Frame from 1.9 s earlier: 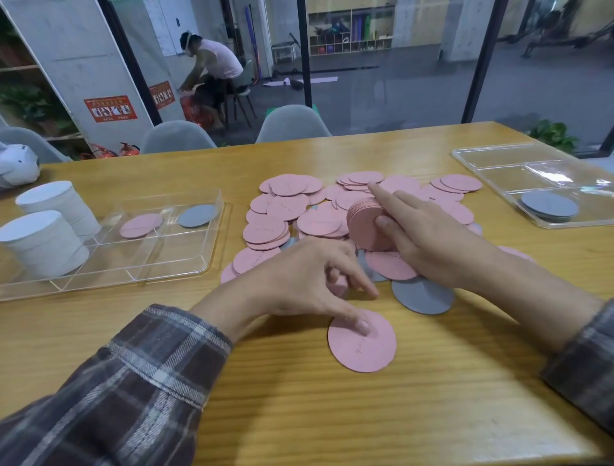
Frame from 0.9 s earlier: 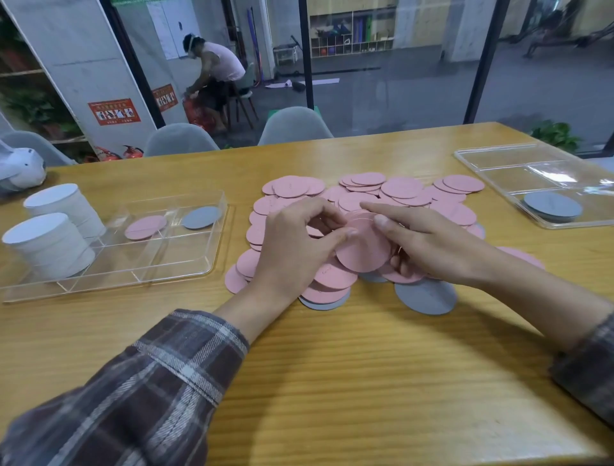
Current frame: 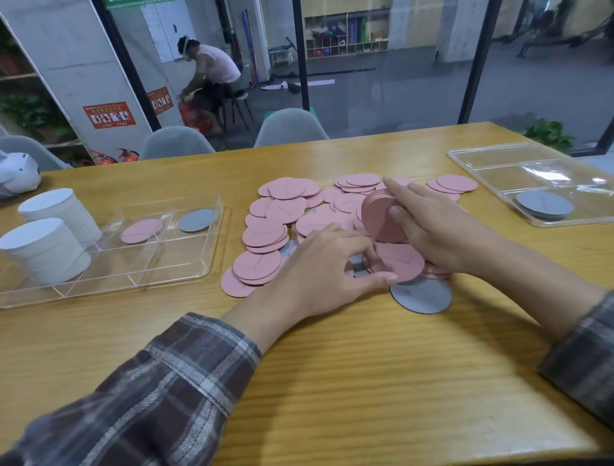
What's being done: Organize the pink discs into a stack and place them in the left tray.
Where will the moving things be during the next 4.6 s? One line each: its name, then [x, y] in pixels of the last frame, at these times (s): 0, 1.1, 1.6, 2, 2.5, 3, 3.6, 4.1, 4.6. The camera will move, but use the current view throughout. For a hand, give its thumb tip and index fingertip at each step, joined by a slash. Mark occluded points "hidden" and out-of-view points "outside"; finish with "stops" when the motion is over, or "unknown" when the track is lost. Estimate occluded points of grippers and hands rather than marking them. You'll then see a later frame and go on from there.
stack of pink discs: [384, 215] [389, 205] [376, 228] [378, 221] [392, 212] [378, 213] [373, 237] [368, 228] [358, 226]
pink disc: [397, 261] [387, 258] [368, 238] hidden hidden hidden hidden hidden hidden
pink disc: hidden hidden [390, 264] [390, 264] [389, 260] [380, 241] [371, 248] hidden hidden
pink disc: hidden hidden [332, 274] [332, 274] [332, 274] [332, 274] [332, 274] [328, 271] [332, 256]
left hand: [395, 274]/[372, 268] [367, 261]/[369, 235] [356, 235]/[345, 221] [366, 239]/[353, 233] [394, 274]/[378, 242] [351, 241]/[356, 233] [359, 228]/[356, 218] [328, 278]/[321, 254] [318, 247]/[314, 237]
right hand: [393, 208]/[385, 177] [402, 192]/[388, 166] [387, 213]/[365, 200] [388, 212]/[374, 186] [401, 206]/[392, 174] [391, 212]/[371, 189] [374, 229]/[357, 201] [378, 224]/[365, 182] [370, 219]/[357, 186]

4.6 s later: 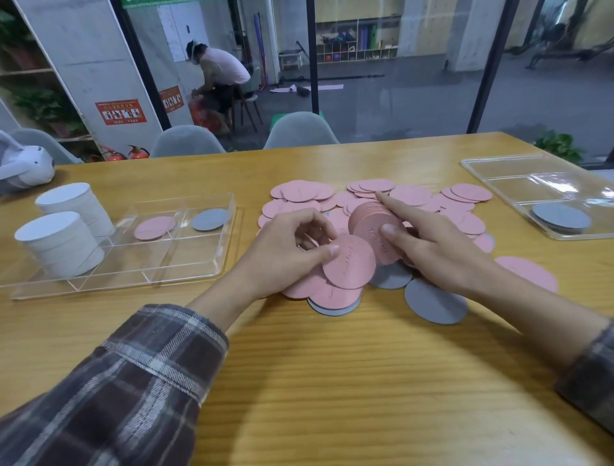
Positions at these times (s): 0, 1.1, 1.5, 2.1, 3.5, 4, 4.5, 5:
stack of pink discs: [374, 232] [375, 234] [369, 236] [363, 240] [371, 236] [359, 229] [375, 232] [376, 233]
pink disc: [301, 282] [299, 282] [297, 289] [321, 273] hidden hidden hidden hidden
pink disc: [335, 293] [335, 293] [335, 293] [335, 293] [333, 286] [356, 260] hidden hidden
left hand: [334, 251]/[330, 241] [325, 286]/[317, 263] [319, 275]/[313, 267] [325, 253]/[321, 252] [332, 289]/[322, 264] [341, 251]/[331, 241] [344, 277]/[313, 267] [339, 295]/[330, 267]
right hand: [387, 225]/[375, 191] [385, 230]/[376, 186] [379, 232]/[371, 192] [372, 233]/[360, 197] [381, 232]/[371, 190] [374, 234]/[359, 200] [382, 232]/[374, 188] [387, 229]/[378, 188]

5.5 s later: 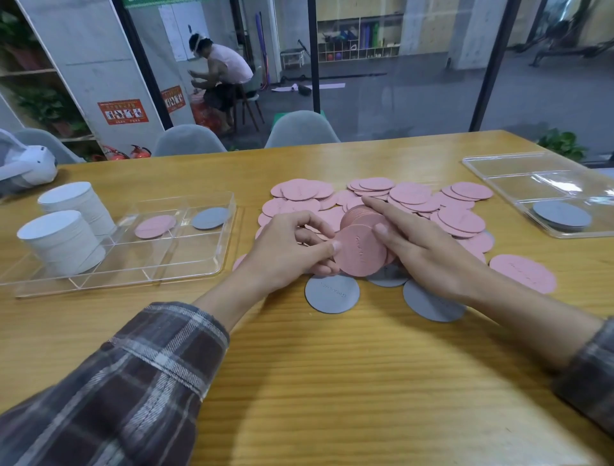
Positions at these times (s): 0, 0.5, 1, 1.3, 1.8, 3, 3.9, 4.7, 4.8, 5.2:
stack of pink discs: [366, 222] [378, 224] [382, 228] [383, 228] [381, 225] [378, 232] [374, 230] [369, 234] [374, 228] [388, 223]
pink disc: [346, 254] [345, 255] [345, 252] [355, 274] [358, 273] hidden hidden hidden hidden hidden
pink disc: hidden hidden hidden hidden hidden [324, 240] [323, 239] [367, 244] hidden hidden
left hand: [336, 247]/[329, 240] [342, 258]/[325, 247] [349, 263]/[344, 263] [359, 287]/[352, 280] [354, 291]/[354, 250] [329, 249]/[312, 235] [307, 226]/[326, 214] [354, 240]/[341, 227] [351, 241]/[338, 228] [351, 259]/[340, 248]
right hand: [378, 224]/[363, 197] [383, 226]/[379, 184] [388, 226]/[385, 186] [388, 223]/[385, 183] [388, 221]/[377, 183] [385, 232]/[381, 190] [382, 226]/[377, 183] [370, 236]/[367, 189] [379, 232]/[375, 184] [395, 225]/[397, 183]

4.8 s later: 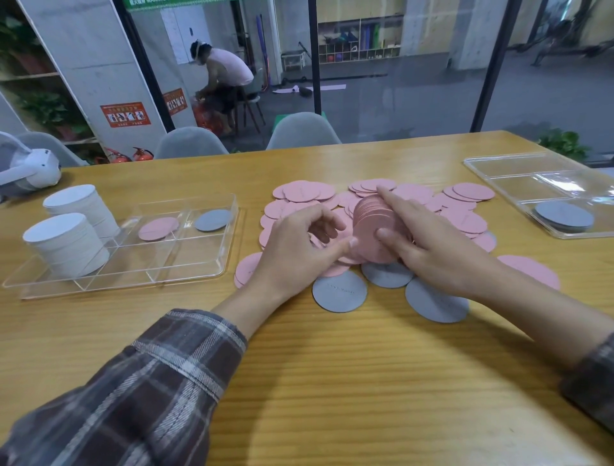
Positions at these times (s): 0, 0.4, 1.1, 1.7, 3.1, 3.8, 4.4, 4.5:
stack of pink discs: [376, 230] [390, 224] [391, 219] [390, 219] [386, 228] [371, 222] [379, 225] [377, 228]
pink disc: hidden hidden hidden hidden [342, 249] [364, 243] hidden hidden
left hand: [353, 242]/[341, 230] [353, 260]/[342, 249] [351, 262]/[338, 241] [328, 244]/[338, 233] [328, 241]/[330, 234] [342, 236]/[338, 241] [324, 243]/[315, 236] [326, 252]/[312, 240]
right hand: [381, 233]/[377, 185] [397, 226]/[398, 184] [397, 218]/[397, 177] [395, 215]/[391, 176] [391, 229]/[388, 185] [382, 220]/[367, 195] [383, 232]/[380, 183] [383, 236]/[378, 188]

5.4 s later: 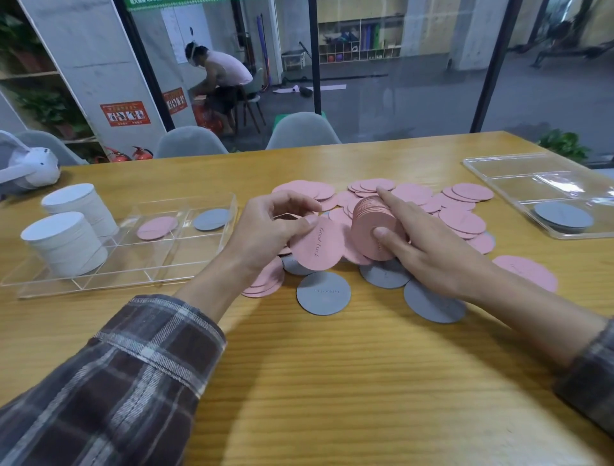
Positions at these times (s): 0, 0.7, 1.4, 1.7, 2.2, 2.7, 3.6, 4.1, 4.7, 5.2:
stack of pink discs: [376, 229] [365, 236] [383, 229] [382, 225] [373, 223] [380, 223] [376, 226] [367, 238] [381, 230] [381, 227]
pink disc: [318, 243] [362, 250] hidden hidden hidden hidden hidden hidden hidden hidden
pink disc: [356, 251] [347, 253] [340, 254] [339, 262] [363, 240] hidden hidden hidden hidden hidden
pink disc: hidden hidden hidden hidden [339, 259] [341, 250] [352, 250] [365, 251] hidden hidden
left hand: [311, 221]/[316, 214] [360, 234]/[345, 221] [347, 266]/[333, 245] [334, 249]/[332, 243] [346, 241]/[335, 233] [341, 240]/[332, 233] [341, 242]/[345, 223] [354, 241]/[350, 226] [341, 250]/[329, 246] [325, 234]/[335, 226]
right hand: [379, 230]/[378, 185] [366, 238]/[363, 197] [390, 232]/[391, 187] [385, 226]/[385, 184] [379, 223]/[372, 189] [380, 230]/[384, 180] [381, 229]/[374, 186] [364, 244]/[366, 194] [384, 232]/[388, 187] [383, 226]/[383, 183]

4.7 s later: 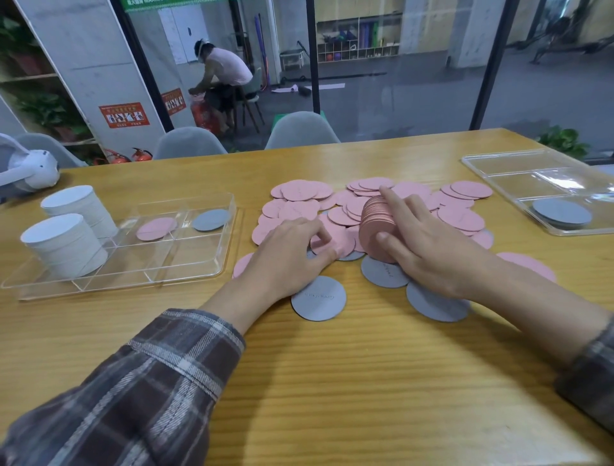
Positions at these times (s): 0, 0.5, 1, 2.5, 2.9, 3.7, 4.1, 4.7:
stack of pink discs: [380, 229] [380, 226] [370, 223] [361, 237] [358, 237] [332, 237] [338, 231] [336, 239]
pink disc: [333, 242] [331, 245] [359, 244] hidden hidden hidden hidden hidden
pink disc: hidden hidden hidden [256, 268] [263, 272] [279, 280] [325, 255] [334, 248]
left hand: [340, 249]/[328, 245] [324, 234]/[334, 225] [343, 241]/[332, 243] [347, 245]/[336, 205] [326, 245]/[328, 217] [283, 264]/[289, 247] [310, 245]/[304, 243] [321, 236]/[310, 229]
right hand: [383, 230]/[386, 185] [381, 225]/[381, 181] [371, 227]/[368, 182] [361, 247]/[370, 191] [363, 244]/[367, 193] [335, 237]/[325, 194] [341, 228]/[327, 205] [333, 243]/[331, 198]

